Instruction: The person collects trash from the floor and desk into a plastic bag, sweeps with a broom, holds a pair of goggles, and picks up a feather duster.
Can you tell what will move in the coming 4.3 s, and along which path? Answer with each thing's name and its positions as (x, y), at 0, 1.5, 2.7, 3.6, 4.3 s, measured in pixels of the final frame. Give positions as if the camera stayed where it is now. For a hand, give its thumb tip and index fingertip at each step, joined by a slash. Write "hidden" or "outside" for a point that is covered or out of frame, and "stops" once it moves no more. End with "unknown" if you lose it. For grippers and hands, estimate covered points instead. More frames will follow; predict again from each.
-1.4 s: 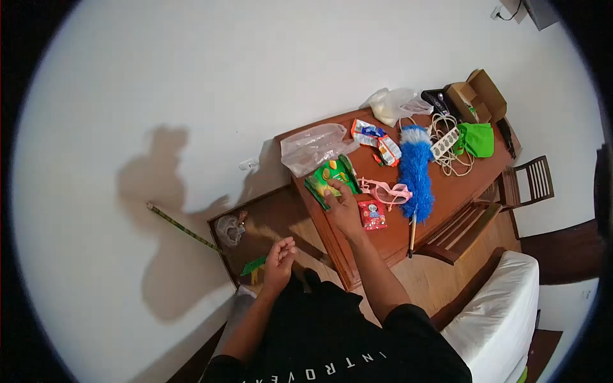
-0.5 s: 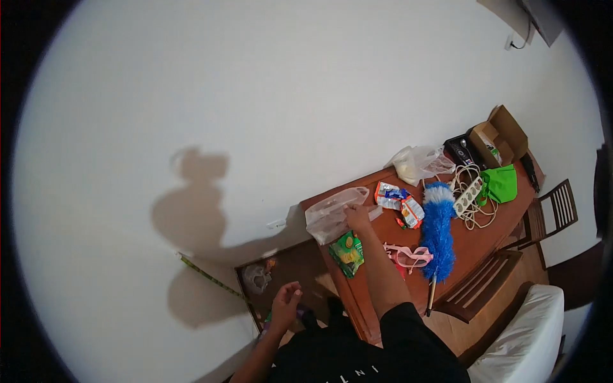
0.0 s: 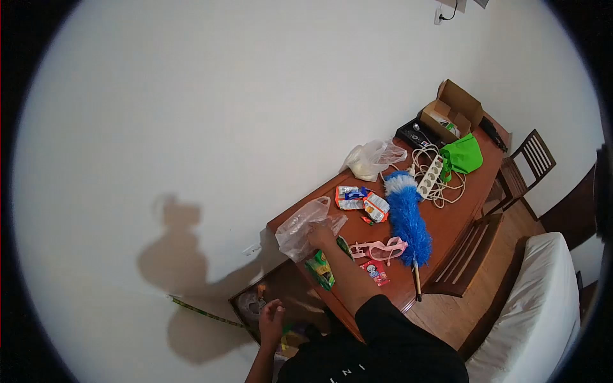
clear plastic bag: (305, 228) (271, 307) (258, 332) (261, 349) (263, 342)
left hand: (280, 308)/(278, 302) (258, 313)/(249, 312) (246, 339)/(248, 338) (250, 355)/(241, 349) (250, 348)/(245, 353)
right hand: (309, 232)/(311, 225) (285, 337)/(275, 329) (277, 346)/(266, 340) (260, 344)/(261, 327) (265, 330)/(266, 322)

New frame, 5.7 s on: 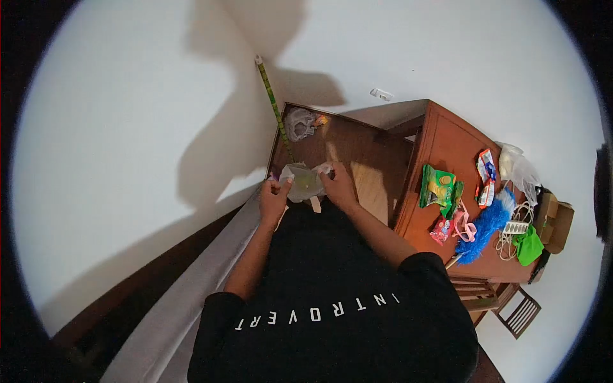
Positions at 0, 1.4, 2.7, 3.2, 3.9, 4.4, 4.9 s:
clear plastic bag: (303, 182) (316, 159) (307, 132) (312, 142) (315, 133) (314, 137) (311, 144)
orange wrapper: (322, 121) (322, 121) (321, 123) (322, 136) (313, 125) (312, 131) (311, 131)
left hand: (287, 181)/(280, 190) (308, 160)/(306, 165) (304, 136)/(304, 137) (308, 139)/(308, 141) (308, 134)/(309, 136) (310, 139)/(311, 143) (316, 150)/(314, 154)
right hand: (321, 174)/(325, 167) (332, 148)/(335, 145) (320, 128)/(321, 128) (329, 137)/(328, 132) (317, 131)/(316, 128) (319, 129)/(321, 130) (312, 135)/(314, 131)

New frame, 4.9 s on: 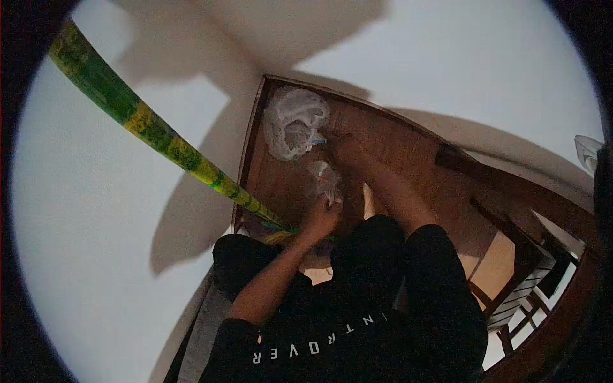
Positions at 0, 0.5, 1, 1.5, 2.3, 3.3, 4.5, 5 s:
clear plastic bag: (325, 180) (332, 168) (335, 166) (335, 167) (332, 167) (326, 175) (319, 179) (303, 163)
small blue and white packet: (319, 141) (334, 140) (351, 140) (371, 140) (335, 171) hidden hidden hidden
crumpled white plastic piece: (301, 114) (301, 114) (301, 114) (301, 114) (301, 114) (297, 112) (322, 164) (323, 158)
left hand: (340, 199)/(331, 202) (338, 190)/(336, 194) (330, 183)/(328, 188) (331, 178)/(331, 183) (336, 178)/(330, 176) (346, 195)/(332, 184) (307, 168)/(312, 168) (342, 189)/(340, 174)
right hand: (325, 148)/(328, 138) (346, 158)/(347, 154) (352, 160)/(354, 156) (367, 140)/(368, 139) (333, 178)/(324, 163) (308, 139)/(306, 121) (344, 158)/(341, 153) (329, 161)/(324, 157)

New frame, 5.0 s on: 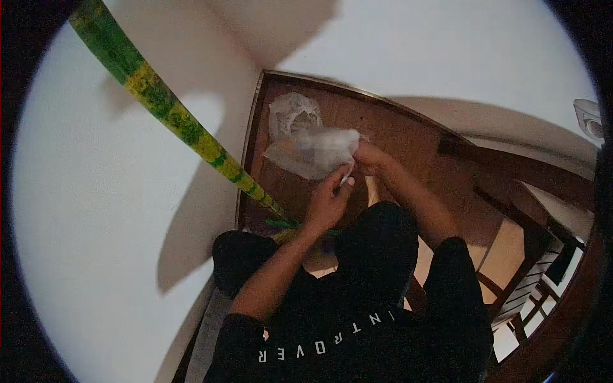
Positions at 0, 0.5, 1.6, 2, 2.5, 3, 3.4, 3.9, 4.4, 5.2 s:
clear plastic bag: (308, 155) (333, 157) (342, 183) (337, 177) (317, 169) (325, 156) (340, 164) (326, 174) (335, 165) (348, 162)
crumpled white plastic bag: (293, 115) (293, 115) (339, 108) (351, 108) (324, 165) (322, 153) hidden hidden hidden hidden
small white paper slip: hidden hidden (278, 109) (278, 109) (278, 109) (278, 109) (278, 109) (276, 111) (334, 131) (352, 156)
left hand: (350, 179)/(347, 164) (348, 185)/(336, 168) (364, 195)/(360, 201) (340, 174)/(339, 169) (344, 175)/(329, 164) (351, 180)/(337, 166) (334, 179)/(330, 173) (331, 185)/(326, 179) (329, 174)/(324, 169) (337, 171)/(328, 163)
right hand: (334, 153)/(329, 150) (355, 173)/(353, 164) (349, 120)/(348, 110) (359, 111)/(348, 108) (345, 181)/(337, 175) (332, 170)/(331, 156) (316, 125)/(320, 119) (280, 124)/(282, 117) (343, 142)/(339, 142) (375, 159)/(373, 149)

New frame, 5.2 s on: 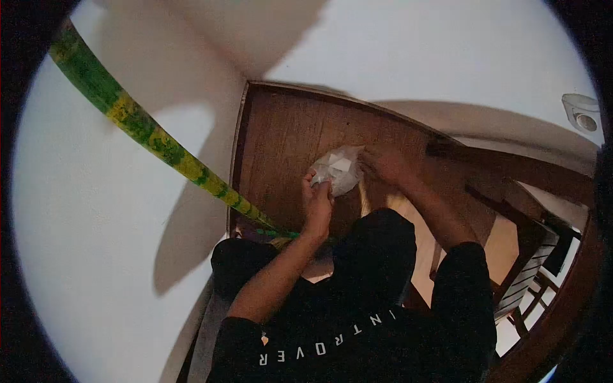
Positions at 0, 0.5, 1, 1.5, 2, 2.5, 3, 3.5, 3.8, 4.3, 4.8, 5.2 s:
clear plastic bag: (337, 170) (340, 182) (344, 209) (399, 269) (338, 381) (329, 354) (336, 377) (344, 351) (332, 382) (361, 356) (314, 376) (335, 359)
green and yellow broom: (187, 166) (187, 166) (199, 157) (406, 201) (419, 371) (411, 336) (434, 347) (424, 286) (414, 292) (418, 324) (402, 357) (402, 330)
left hand: (326, 180)/(317, 173) (360, 202)/(353, 204) (332, 242)/(316, 224) (363, 352)/(357, 350) outside outside outside outside outside outside outside outside
right hand: (364, 165)/(362, 156) (349, 160)/(348, 146) (232, 201)/(218, 182) (334, 256)/(335, 241) (418, 372)/(418, 344) (407, 334)/(407, 315) (424, 338)/(423, 308) (411, 271)/(403, 257) (403, 276)/(396, 247) (408, 307)/(406, 288) (384, 336)/(382, 313) (379, 298)/(380, 276)

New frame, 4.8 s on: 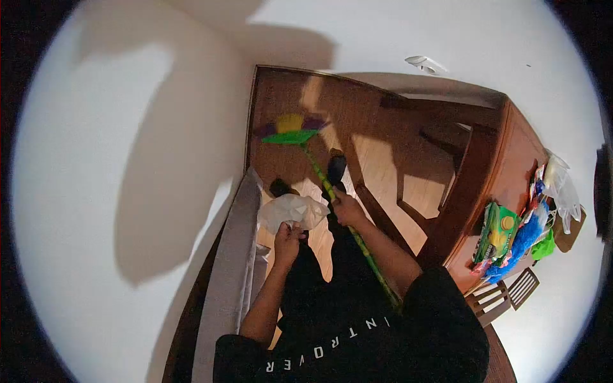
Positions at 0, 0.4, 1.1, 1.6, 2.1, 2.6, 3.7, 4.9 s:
clear plastic bag: (292, 213) (301, 193) (301, 211) (323, 208) (299, 215) (329, 247) (433, 328) (509, 321)
green and yellow broom: (341, 206) (339, 188) (352, 185) (390, 155) (322, 95) (327, 94) stops
green snack bag: (497, 233) (497, 233) (497, 233) (497, 233) (497, 233) (497, 233) (498, 237) (442, 300)
left hand: (297, 223)/(298, 227) (303, 224)/(302, 228) (308, 231)/(307, 234) (328, 227)/(323, 231) (306, 240)/(305, 247) (327, 258)/(323, 259) (435, 330)/(427, 328) (490, 340)/(495, 323)
right hand: (333, 199)/(331, 186) (326, 172)/(328, 164) (340, 173)/(342, 161) (352, 164)/(355, 154) (305, 123)/(306, 112) (337, 241)/(340, 222) (502, 259)/(494, 261) (461, 311)/(471, 293)

